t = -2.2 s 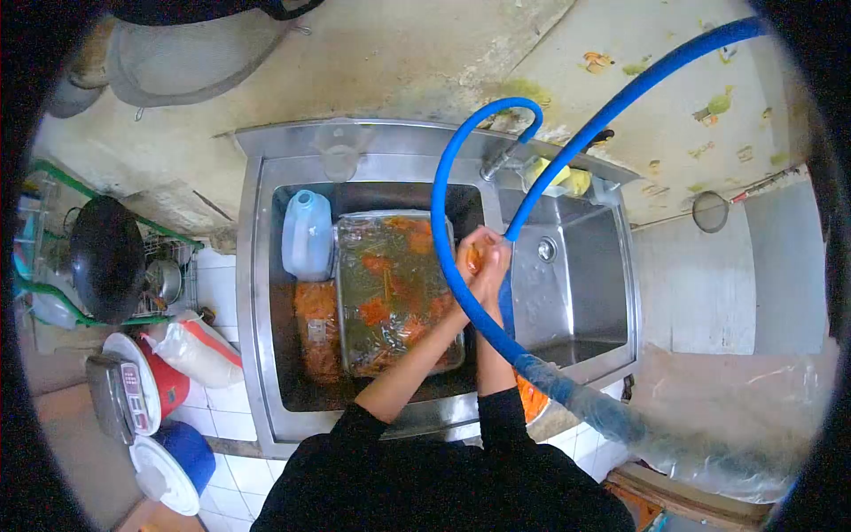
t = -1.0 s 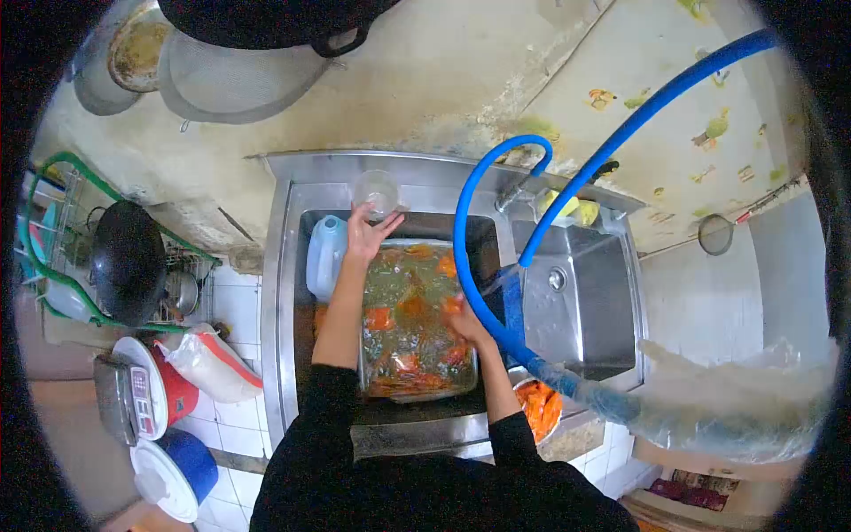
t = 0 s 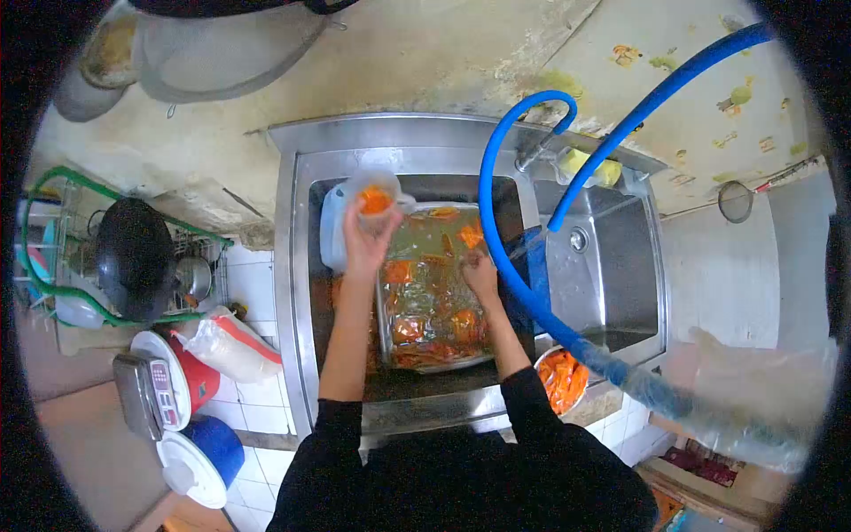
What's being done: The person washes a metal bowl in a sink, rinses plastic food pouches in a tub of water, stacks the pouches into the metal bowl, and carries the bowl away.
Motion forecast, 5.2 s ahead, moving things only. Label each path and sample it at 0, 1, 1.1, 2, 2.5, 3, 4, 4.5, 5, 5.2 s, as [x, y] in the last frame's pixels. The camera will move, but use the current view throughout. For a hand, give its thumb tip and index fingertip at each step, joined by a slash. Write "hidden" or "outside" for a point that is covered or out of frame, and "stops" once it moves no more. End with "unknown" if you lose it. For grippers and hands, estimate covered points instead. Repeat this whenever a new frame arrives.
clear plastic measuring cup: [375, 196] [354, 144] stops
bunch of orange plastic pouches: [374, 201] [352, 140] stops
bunch of orange plastic pouches: hidden [413, 329] [417, 333] [487, 268] [531, 241] [534, 246] [533, 252] [533, 247] [478, 281] [447, 288]
left hand: [355, 203]/[371, 194] [399, 315]/[423, 326] [395, 317]/[427, 322] [466, 277]/[452, 274] [543, 235]/[540, 234] [519, 216]/[531, 236] [527, 233]/[520, 212] [535, 233]/[528, 230] [473, 269]/[470, 263] [438, 274]/[440, 273]
right hand: [461, 260]/[467, 253] [398, 303]/[401, 282] [407, 317]/[408, 297] [488, 257]/[489, 255] [545, 235]/[539, 229] [532, 238]/[529, 229] [528, 247]/[520, 232] [516, 242]/[521, 232] [460, 276]/[459, 271] [430, 283]/[429, 276]

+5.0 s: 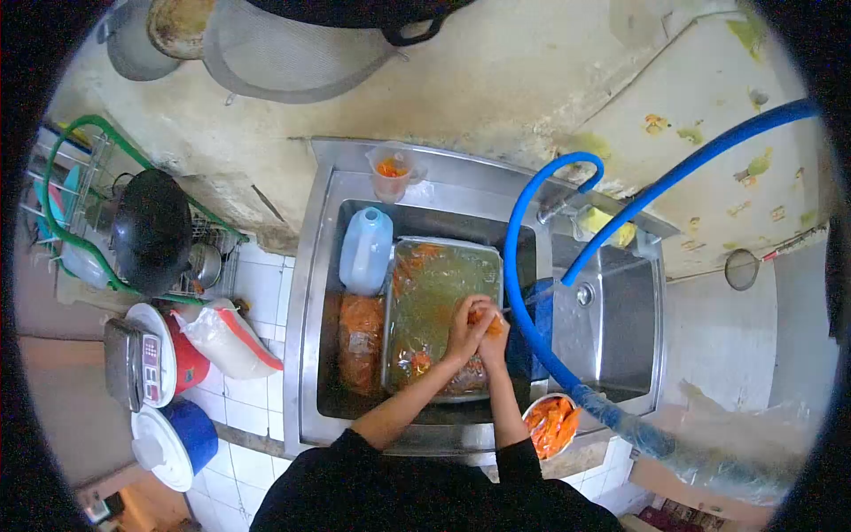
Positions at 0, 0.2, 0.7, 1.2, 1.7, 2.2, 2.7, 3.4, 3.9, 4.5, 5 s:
bunch of orange plastic pouches: [488, 322] [456, 324] [395, 144] [397, 156] stops
bunch of orange plastic pouches: hidden hidden hidden hidden hidden hidden hidden hidden [426, 361] [428, 374] [476, 336]
left hand: [486, 310]/[483, 304] [451, 310]/[452, 309] [384, 129]/[385, 124] [389, 164]/[392, 151] [379, 167]/[377, 156] [384, 157]/[382, 156] [412, 287]/[416, 254] [440, 307]/[436, 301] [441, 336]/[437, 328] [426, 342]/[430, 354] [475, 311]/[480, 310]
right hand: [472, 314]/[473, 309] [441, 317]/[441, 310] [381, 148]/[400, 118] [404, 166]/[398, 149] [410, 157]/[416, 138] [428, 200]/[434, 186] [422, 273]/[420, 255] [442, 309]/[447, 308] [452, 347]/[455, 346] [423, 357]/[419, 357] [479, 320]/[484, 317]

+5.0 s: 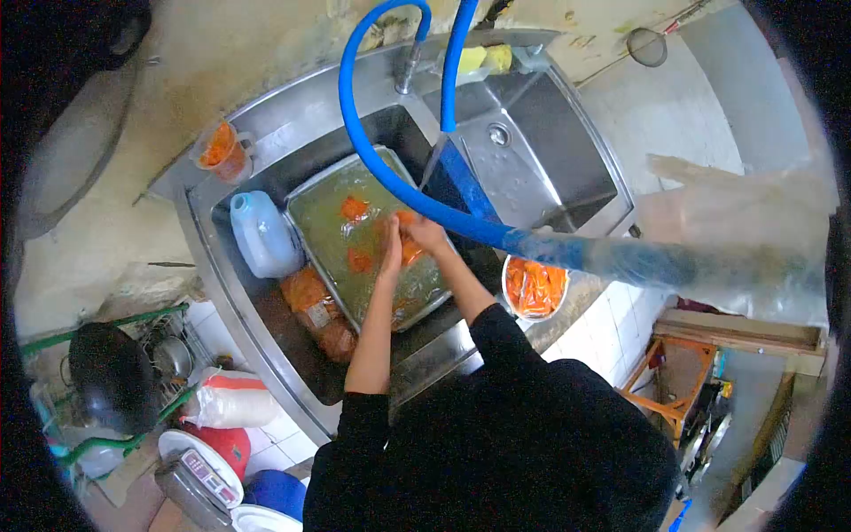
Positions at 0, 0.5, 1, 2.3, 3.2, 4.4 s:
bunch of orange plastic pouches: [408, 237] [431, 171] [446, 150] [423, 161] [421, 202] [539, 277]
left hand: [391, 215]/[397, 210] [422, 150]/[420, 153] [420, 129]/[433, 134] [386, 145]/[401, 146] [381, 199]/[384, 197] [577, 281]/[579, 250]
right hand: [400, 220]/[404, 215] [443, 142]/[430, 140] [447, 144]/[438, 142] [436, 144]/[429, 122] [446, 191]/[452, 176] [570, 275]/[569, 258]

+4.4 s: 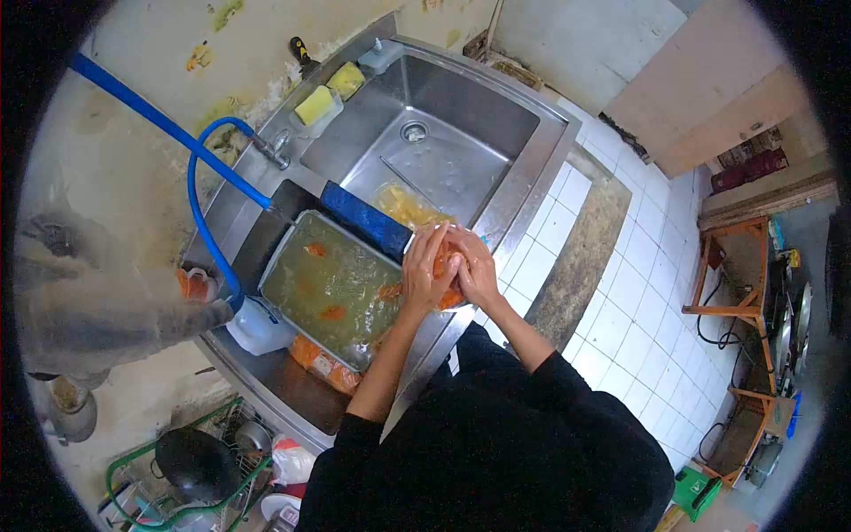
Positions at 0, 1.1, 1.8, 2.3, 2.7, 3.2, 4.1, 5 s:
bunch of orange plastic pouches: hidden hidden hidden hidden hidden [377, 350] [316, 270] [302, 243]
left hand: [458, 258]/[445, 225] [404, 239]/[419, 227] [397, 289]/[387, 255] [300, 290]/[286, 273] [319, 283]/[320, 278] [360, 342]/[360, 327] [301, 268]/[311, 256] [268, 235]/[285, 209]
right hand: [454, 254]/[450, 237] [475, 230]/[462, 225] [319, 267]/[316, 256] [327, 250]/[323, 239] [380, 302]/[382, 292] [368, 356]/[377, 352] [314, 260]/[315, 251] [282, 243]/[283, 228]

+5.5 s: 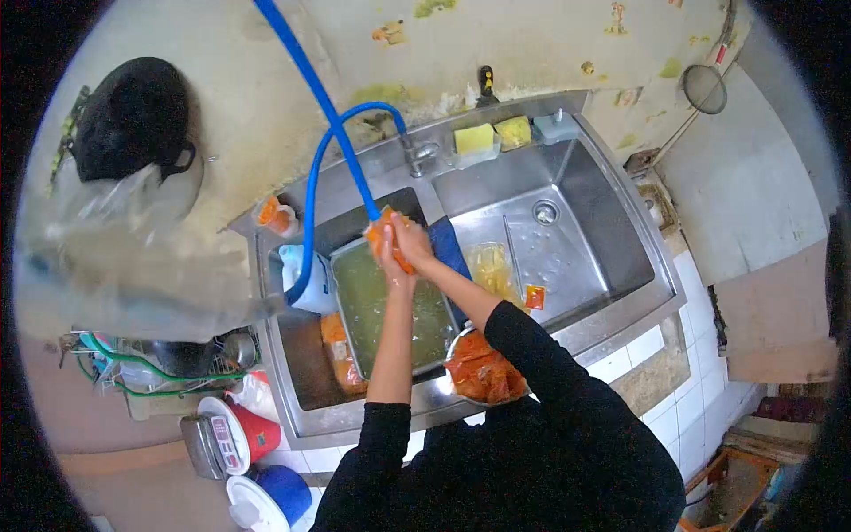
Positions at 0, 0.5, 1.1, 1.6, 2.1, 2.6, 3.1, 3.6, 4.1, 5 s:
bunch of orange plastic pouches: [390, 241] [395, 243] [395, 245] [392, 270] [399, 251] [384, 241] [494, 249] [507, 330] [478, 357] [476, 360]
left hand: [383, 229]/[387, 217] [378, 225]/[385, 229] [398, 242]/[390, 229] [360, 256]/[376, 247] [379, 235]/[356, 224] [367, 243]/[347, 243] [444, 389]/[450, 345] [456, 390]/[452, 351] [452, 391]/[453, 341] [450, 389]/[425, 336]
right hand: [393, 213]/[396, 229] [440, 228]/[434, 229] [528, 291]/[535, 290] [376, 253]/[367, 244] [392, 225]/[377, 231] [372, 242]/[370, 233] [489, 251]/[482, 248] [519, 346]/[504, 316] [499, 373]/[479, 346] [484, 392]/[472, 354]

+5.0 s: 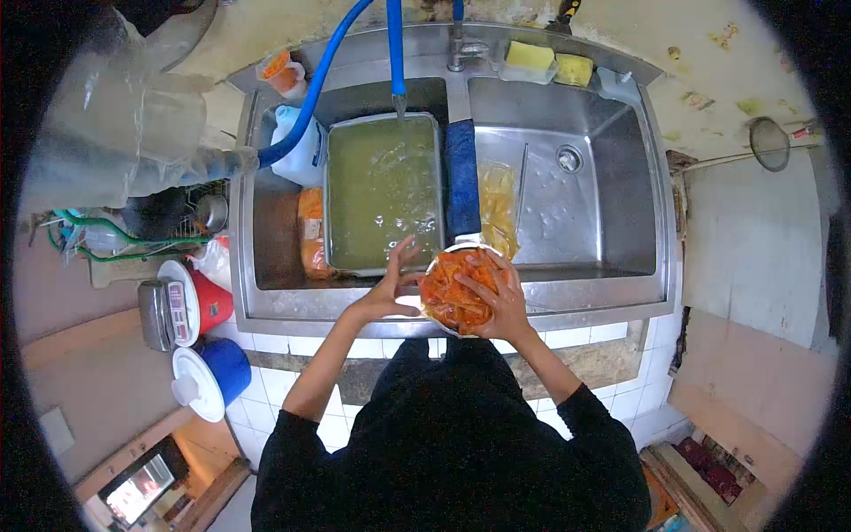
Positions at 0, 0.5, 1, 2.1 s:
metal bowl: [464, 287] [464, 282] [348, 239] [283, 261]
bunch of orange plastic pouches: [461, 285] [455, 281] [344, 235] [278, 260]
left hand: [423, 307]/[412, 240] [443, 304]/[444, 284] [324, 259]/[304, 231] [267, 283]/[272, 273]
right hand: [459, 322]/[460, 277] [458, 316]/[456, 271] [352, 267]/[354, 216] [295, 281]/[268, 235]

